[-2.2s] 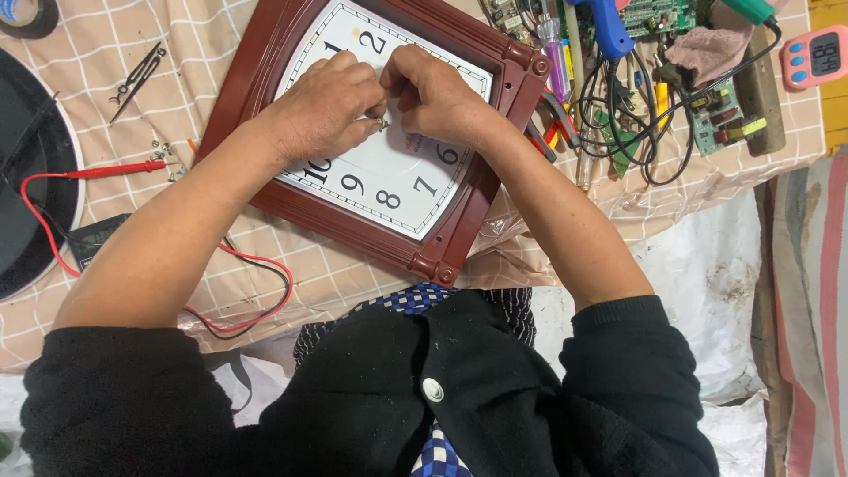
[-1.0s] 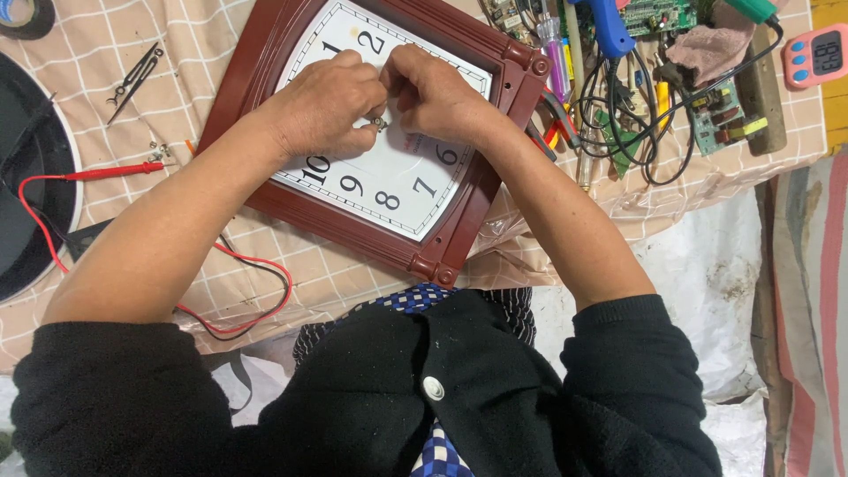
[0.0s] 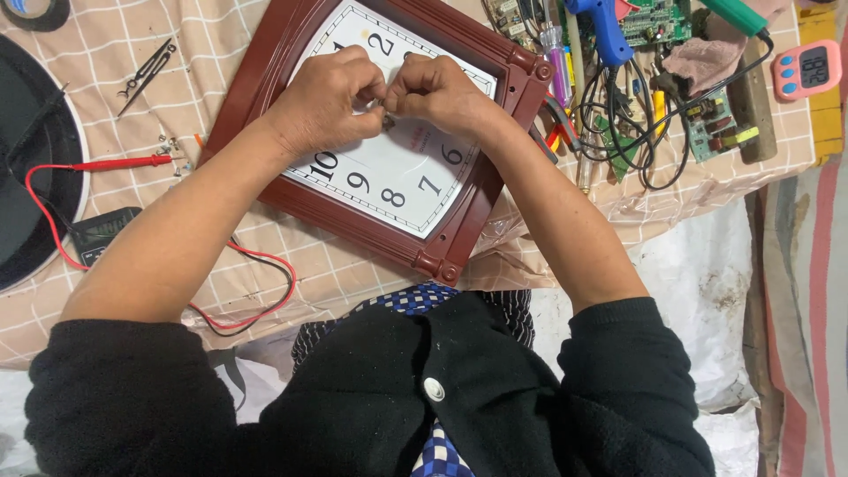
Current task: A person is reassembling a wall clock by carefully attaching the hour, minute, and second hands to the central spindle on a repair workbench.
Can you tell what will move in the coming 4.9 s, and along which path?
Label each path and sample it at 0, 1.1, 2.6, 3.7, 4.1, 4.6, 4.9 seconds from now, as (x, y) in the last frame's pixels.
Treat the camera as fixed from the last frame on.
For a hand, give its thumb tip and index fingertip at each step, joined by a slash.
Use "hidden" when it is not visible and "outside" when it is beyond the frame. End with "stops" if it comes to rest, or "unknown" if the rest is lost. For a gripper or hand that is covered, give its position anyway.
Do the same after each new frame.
small metal spindle nut: (384, 105) (388, 107) hidden (386, 122) stops
left hand: (374, 109)/(375, 100) (384, 111)/(370, 105) (372, 123)/(370, 128) (380, 126)/(394, 116) (386, 130)/(375, 116) (366, 126)/(375, 114) (360, 134)/(376, 121)
right hand: (394, 108)/(391, 108) (391, 103)/(395, 112) (403, 97)/(403, 93) (406, 108)/(402, 94) (411, 109)/(403, 95) (405, 118)/(397, 104) (398, 128)/(382, 111)

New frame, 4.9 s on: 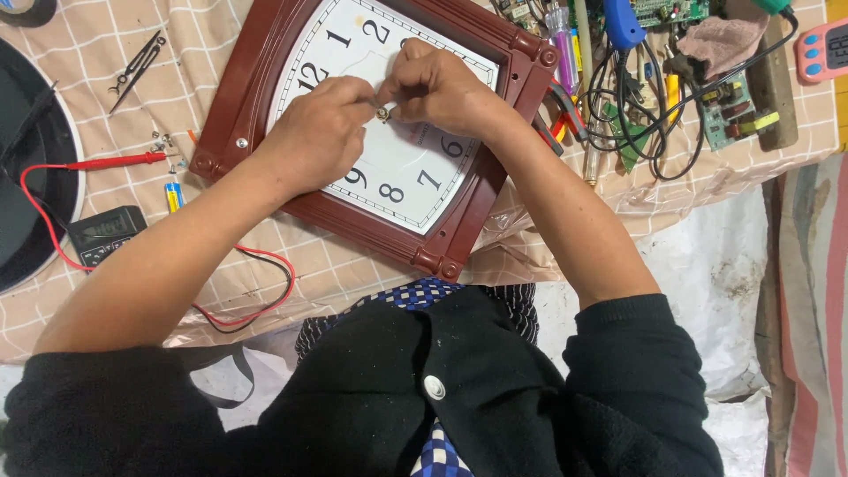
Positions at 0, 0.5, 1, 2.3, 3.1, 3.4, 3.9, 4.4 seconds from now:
left hand: (355, 127)/(372, 113) (346, 147)/(368, 116) (346, 146)/(371, 115) (345, 147)/(371, 116) (346, 143)/(371, 115) (346, 143)/(372, 115) (344, 144)/(370, 114) (348, 150)/(371, 116)

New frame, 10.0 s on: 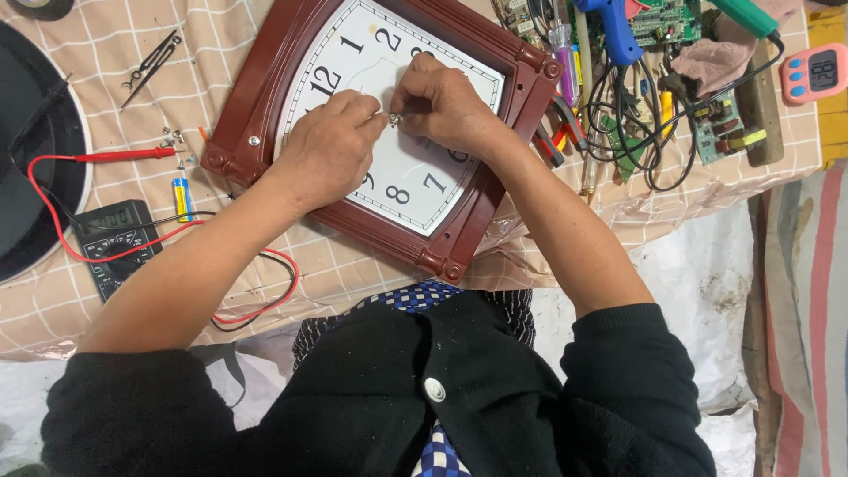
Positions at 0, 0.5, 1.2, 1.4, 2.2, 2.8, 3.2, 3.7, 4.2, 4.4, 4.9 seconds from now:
left hand: (364, 144)/(380, 115) (353, 136)/(378, 123) (371, 140)/(379, 121) (370, 144)/(370, 133) (378, 150)/(377, 123) (383, 156)/(383, 115) (382, 160)/(385, 114) (378, 159)/(381, 123) stops
right hand: (406, 125)/(395, 115) (401, 121)/(395, 116) (403, 122)/(386, 115) (396, 122)/(385, 113) (418, 130)/(402, 107) (416, 127)/(391, 109) (409, 127)/(389, 107) (400, 127)/(382, 108) (391, 120)/(387, 111) (386, 138)/(399, 112) (403, 128)/(387, 110)

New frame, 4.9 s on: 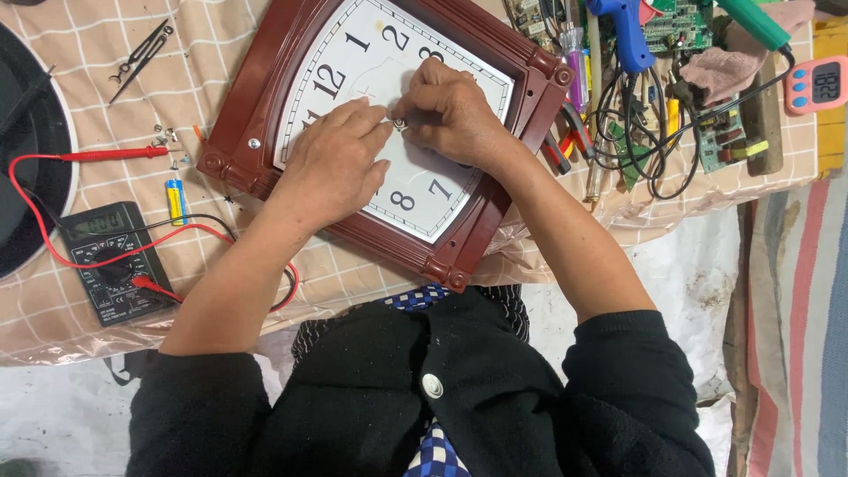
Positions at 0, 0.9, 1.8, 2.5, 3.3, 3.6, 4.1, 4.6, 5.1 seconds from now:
left hand: (386, 166)/(387, 125) (387, 166)/(388, 125) (387, 166)/(389, 126) (388, 166)/(390, 126) (387, 161)/(392, 129) (386, 163)/(390, 129) (382, 162)/(400, 137) (385, 167)/(401, 143) (384, 177)/(391, 165)
right hand: (406, 131)/(391, 114) (408, 138)/(417, 127) (418, 130)/(407, 120) (407, 129)/(397, 116) (411, 129)/(396, 117) (416, 131)/(408, 119) (411, 126)/(394, 113) (422, 111)/(411, 83) (406, 130)/(387, 112)

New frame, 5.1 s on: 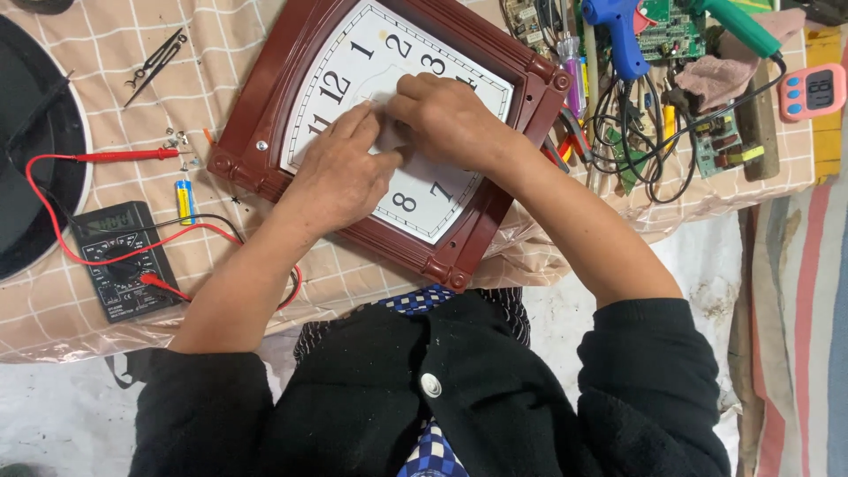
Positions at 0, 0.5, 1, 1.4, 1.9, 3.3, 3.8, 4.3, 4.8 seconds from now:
left hand: (387, 176)/(393, 164) (388, 173)/(403, 163) (386, 173)/(398, 165) (385, 173)/(393, 164) (388, 174)/(407, 157) stops
right hand: (409, 131)/(390, 113) (408, 126)/(403, 114) (407, 122)/(405, 115) (403, 116)/(404, 115) (401, 134)/(400, 121) (400, 120)/(407, 121) (404, 130)/(398, 121) (405, 124)/(413, 121) (405, 133)/(391, 116)

